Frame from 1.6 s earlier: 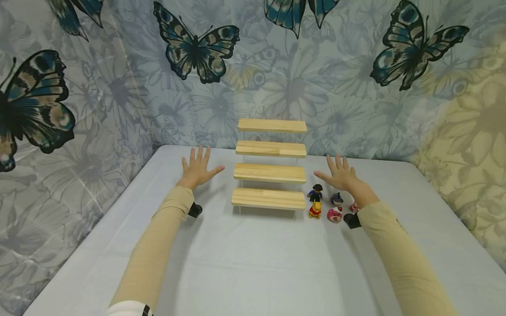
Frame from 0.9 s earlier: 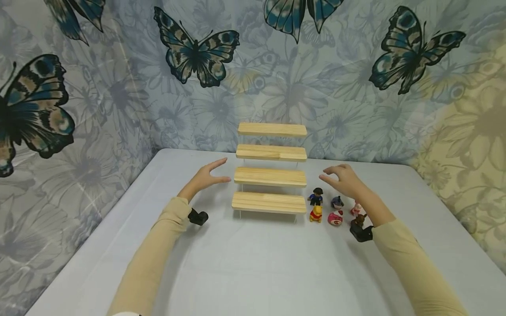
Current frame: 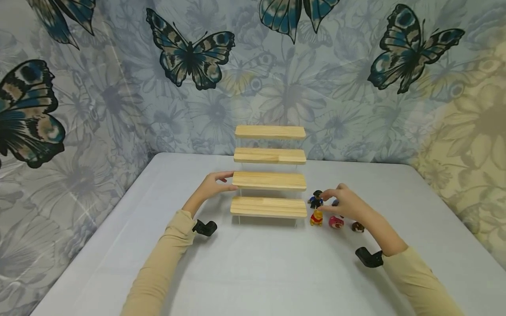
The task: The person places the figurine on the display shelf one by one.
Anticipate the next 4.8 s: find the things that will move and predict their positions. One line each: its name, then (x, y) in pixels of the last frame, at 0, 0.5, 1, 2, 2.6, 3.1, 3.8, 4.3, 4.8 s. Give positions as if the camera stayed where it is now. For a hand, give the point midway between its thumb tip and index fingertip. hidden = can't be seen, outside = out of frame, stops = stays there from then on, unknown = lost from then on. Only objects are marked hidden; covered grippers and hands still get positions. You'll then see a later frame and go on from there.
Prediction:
right hand: (326, 206) (325, 215) stops

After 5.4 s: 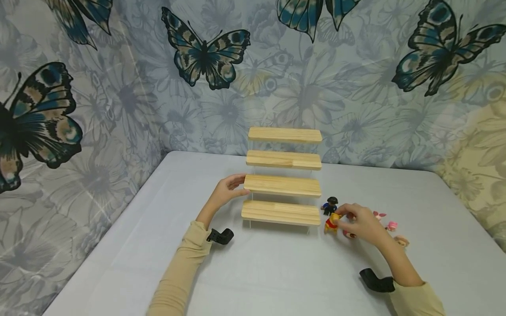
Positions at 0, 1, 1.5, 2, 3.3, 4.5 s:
yellow Winnie the Pooh figurine in a red shirt: (332, 223) (336, 213) (333, 201) (328, 187) (296, 167) (281, 153)
right hand: (342, 219) (346, 208) (346, 195) (342, 182) (306, 159) (290, 146)

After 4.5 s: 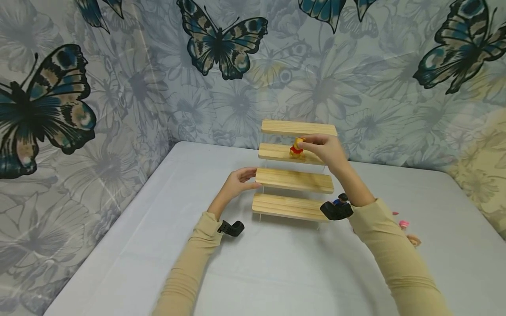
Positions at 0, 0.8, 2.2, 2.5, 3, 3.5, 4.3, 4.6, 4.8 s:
yellow Winnie the Pooh figurine in a red shirt: (296, 148) (282, 128) (272, 120) stops
right hand: (306, 141) (291, 120) (281, 112) (280, 112) (283, 110) (290, 110) (314, 124) (319, 128) (324, 132)

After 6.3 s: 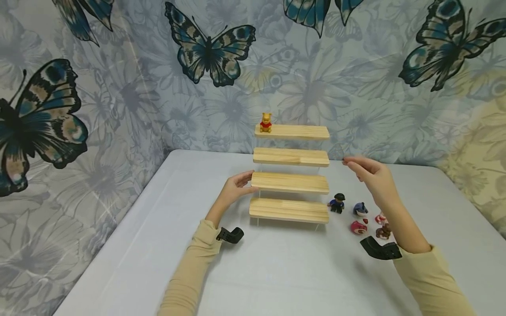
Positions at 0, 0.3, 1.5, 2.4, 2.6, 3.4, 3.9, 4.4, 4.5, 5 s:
round pink bear figurine with a white top: (359, 227) (359, 227) (359, 227) (359, 227) (359, 227) (360, 227) (360, 226) (357, 219) (357, 217) (357, 211)
right hand: (354, 161) (358, 169) (365, 199) (369, 211) (369, 216) (369, 220) (370, 219) (368, 212) (368, 211) (367, 207)

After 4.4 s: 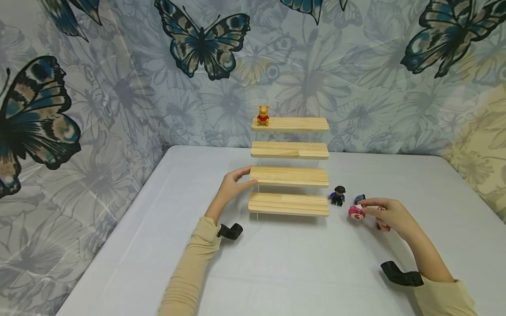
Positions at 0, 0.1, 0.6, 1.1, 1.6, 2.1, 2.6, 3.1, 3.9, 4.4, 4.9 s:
round pink bear figurine with a white top: (357, 212) (357, 210) (357, 205) (356, 205) (353, 204) (355, 201) (354, 195) (352, 184) (344, 173) (338, 154) (330, 140)
right hand: (368, 206) (368, 204) (368, 200) (366, 199) (364, 199) (367, 196) (368, 187) (366, 175) (358, 163) (353, 143) (343, 128)

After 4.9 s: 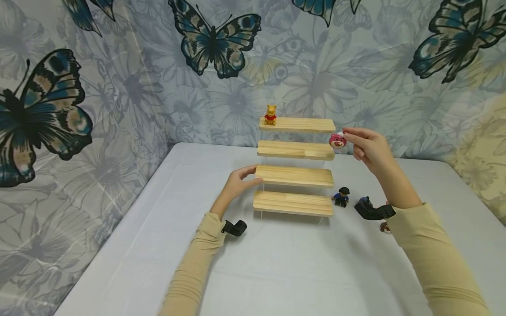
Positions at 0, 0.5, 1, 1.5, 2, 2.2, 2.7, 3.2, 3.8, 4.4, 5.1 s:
round pink bear figurine with a white top: (338, 140) (319, 133) (307, 126) (295, 121) stops
right hand: (351, 130) (332, 122) (319, 116) (306, 110) (301, 109) (301, 109) (303, 109) (304, 111) (312, 119) (330, 116) (366, 129)

